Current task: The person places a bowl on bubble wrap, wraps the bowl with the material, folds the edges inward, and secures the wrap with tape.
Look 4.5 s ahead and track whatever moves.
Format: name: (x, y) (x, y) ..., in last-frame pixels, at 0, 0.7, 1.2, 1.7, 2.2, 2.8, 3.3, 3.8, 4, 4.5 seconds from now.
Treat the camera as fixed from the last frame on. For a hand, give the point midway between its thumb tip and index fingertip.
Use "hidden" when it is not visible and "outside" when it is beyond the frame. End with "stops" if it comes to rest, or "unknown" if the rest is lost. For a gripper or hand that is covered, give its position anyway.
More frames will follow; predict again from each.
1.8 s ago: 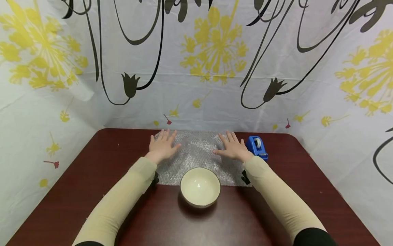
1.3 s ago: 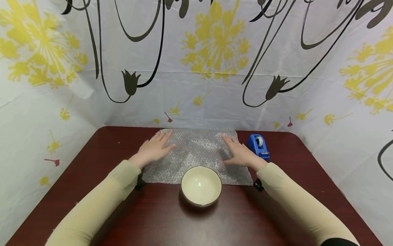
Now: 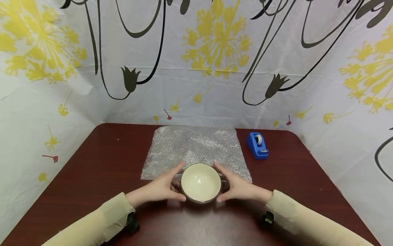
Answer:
cream ceramic bowl with dark rim: (201, 184) (201, 183) (200, 183) (202, 183) (202, 179) (201, 159) (200, 143) (200, 131) stops
left hand: (189, 179) (192, 182) (193, 181) (194, 181) (194, 177) (194, 158) (193, 144) (194, 131) stops
right hand: (218, 180) (216, 182) (216, 182) (216, 182) (217, 177) (216, 157) (214, 142) (214, 132) stops

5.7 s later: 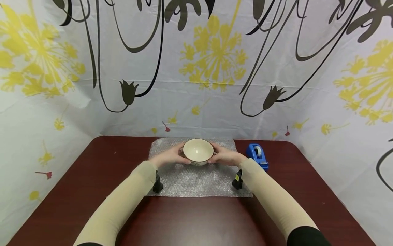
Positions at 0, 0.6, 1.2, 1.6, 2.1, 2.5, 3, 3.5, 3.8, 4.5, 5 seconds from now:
left hand: (194, 152) (194, 152) (196, 153) (195, 153) (195, 153) (195, 154) (194, 153) (194, 153) (195, 151) (198, 169) (199, 169)
right hand: (211, 151) (234, 137) (238, 136) (230, 135) (225, 131) (214, 130) (200, 152) (202, 161) (202, 160) (200, 160) (218, 150)

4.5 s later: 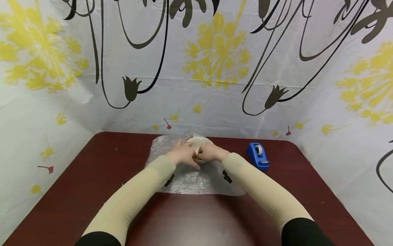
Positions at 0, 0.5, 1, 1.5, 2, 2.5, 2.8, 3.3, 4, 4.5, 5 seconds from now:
bubble wrap sheet: (195, 167) (196, 167) (195, 168) (189, 165) (186, 163) (187, 161) (188, 161) (185, 162) stops
left hand: (200, 167) (200, 167) (200, 167) (200, 167) (194, 165) (201, 155) (203, 158) (192, 141) (216, 160) (215, 163) (214, 165)
right hand: (202, 158) (220, 148) (229, 167) (223, 159) (218, 146) (213, 142) (213, 144) (207, 145) (206, 140) (214, 140) (211, 158)

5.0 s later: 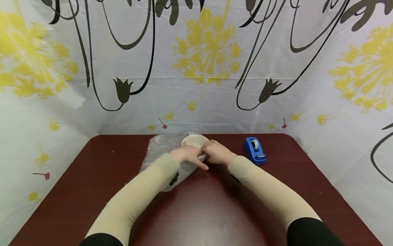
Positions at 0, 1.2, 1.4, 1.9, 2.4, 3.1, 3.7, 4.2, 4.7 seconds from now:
bubble wrap sheet: (178, 160) (176, 162) (176, 161) (173, 160) (181, 163) (186, 163) (185, 162) (184, 162) (181, 163)
left hand: (210, 162) (165, 135) (165, 133) (172, 129) (197, 134) (203, 152) (205, 151) (200, 147) (169, 153)

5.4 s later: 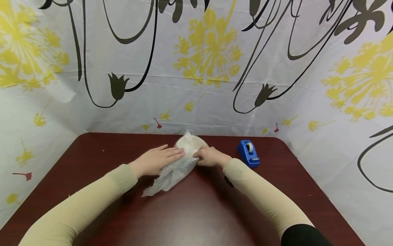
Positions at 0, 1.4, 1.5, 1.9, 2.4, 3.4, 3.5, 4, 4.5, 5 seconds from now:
bubble wrap sheet: (180, 163) (194, 148) stops
left hand: (178, 160) (189, 152) (190, 151) (193, 144) (197, 161) (201, 163) (202, 162) (198, 162) (194, 161) (195, 161)
right hand: (201, 163) (196, 156) (196, 157) (197, 155) (197, 154) (198, 153) (197, 153) (196, 152) (196, 152) (207, 143)

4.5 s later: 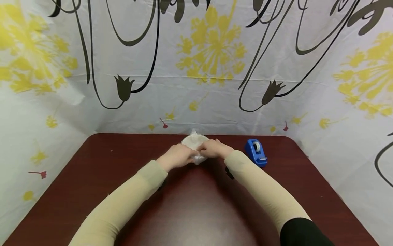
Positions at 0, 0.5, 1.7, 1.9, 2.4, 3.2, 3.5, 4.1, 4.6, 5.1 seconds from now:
strip of clear tape: hidden hidden (261, 151) (261, 152) (261, 151) (262, 150) (262, 151) (264, 154) (264, 158) (263, 162)
right hand: (201, 152) (212, 142) (269, 156) (266, 157) (264, 157) (265, 155) (267, 154) (275, 163) (270, 167) (269, 169)

